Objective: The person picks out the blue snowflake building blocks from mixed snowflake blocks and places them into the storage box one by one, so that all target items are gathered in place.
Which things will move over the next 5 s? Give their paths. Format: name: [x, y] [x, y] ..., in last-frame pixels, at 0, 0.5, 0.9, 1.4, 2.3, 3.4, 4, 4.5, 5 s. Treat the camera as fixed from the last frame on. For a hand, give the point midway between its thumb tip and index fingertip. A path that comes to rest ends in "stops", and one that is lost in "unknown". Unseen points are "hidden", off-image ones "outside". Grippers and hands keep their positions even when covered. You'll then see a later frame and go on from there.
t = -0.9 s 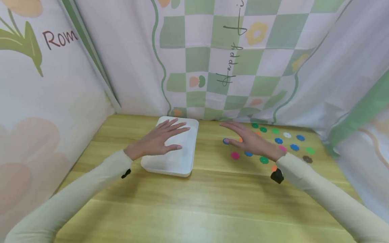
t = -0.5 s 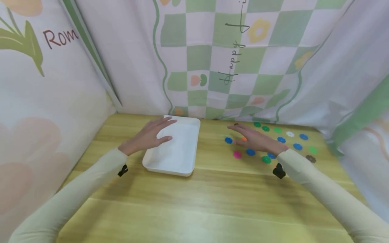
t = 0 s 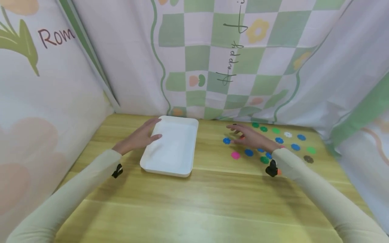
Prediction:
white plastic storage tray: [171, 146] [171, 145] [175, 146] [179, 147] [183, 147] [187, 149] stops
blue snowflake block: [227, 141] [227, 141] [227, 141] [225, 140] [227, 135] [185, 124] [177, 128] stops
left hand: [169, 127] [162, 125] [164, 133] [169, 134] [172, 134] [176, 136] stops
right hand: [237, 134] [235, 136] [235, 136] [234, 139] [236, 133] [196, 123] [189, 127] [193, 125] [212, 117]

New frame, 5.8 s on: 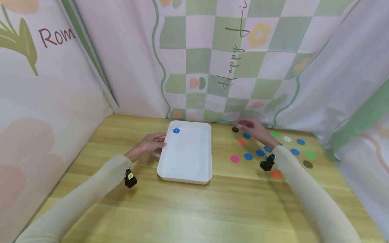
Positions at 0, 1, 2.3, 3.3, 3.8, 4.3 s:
blue snowflake block: [246, 136] [246, 136] [248, 136] [249, 136] [244, 133] [236, 129]
right hand: [246, 124] [256, 133] [256, 136] [258, 133] [254, 129] [248, 128]

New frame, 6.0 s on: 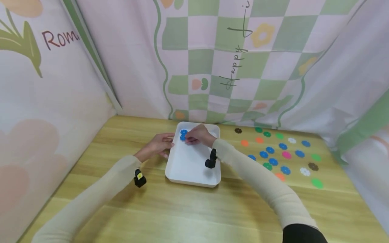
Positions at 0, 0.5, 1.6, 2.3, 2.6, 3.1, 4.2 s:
right hand: [193, 136] [193, 138] [203, 132] [228, 130] [239, 134] [253, 143] [258, 154]

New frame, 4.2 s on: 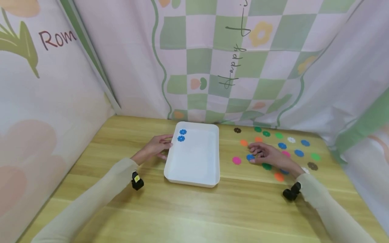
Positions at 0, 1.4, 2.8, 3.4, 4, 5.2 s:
blue snowflake block: [250, 158] [250, 157] [229, 139] [208, 134] [191, 140] [179, 146]
right hand: [257, 154] [257, 154] [241, 138] [220, 133] [203, 138] [189, 143]

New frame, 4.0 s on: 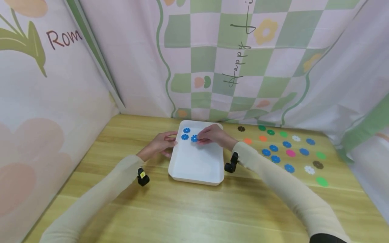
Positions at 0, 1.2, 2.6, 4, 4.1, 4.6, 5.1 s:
blue snowflake block: [194, 138] [183, 145] stops
right hand: [206, 137] [193, 142] [239, 129] [275, 148] [274, 149] stops

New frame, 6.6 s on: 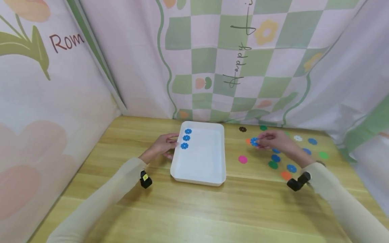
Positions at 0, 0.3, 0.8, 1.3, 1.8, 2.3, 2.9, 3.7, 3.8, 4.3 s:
blue snowflake block: [255, 142] [244, 141] [218, 137] [200, 138] [185, 149] [182, 154] stops
right hand: [265, 141] [254, 139] [230, 136] [212, 136] [196, 147] [192, 150] [193, 149] [213, 137] [218, 135] [242, 130]

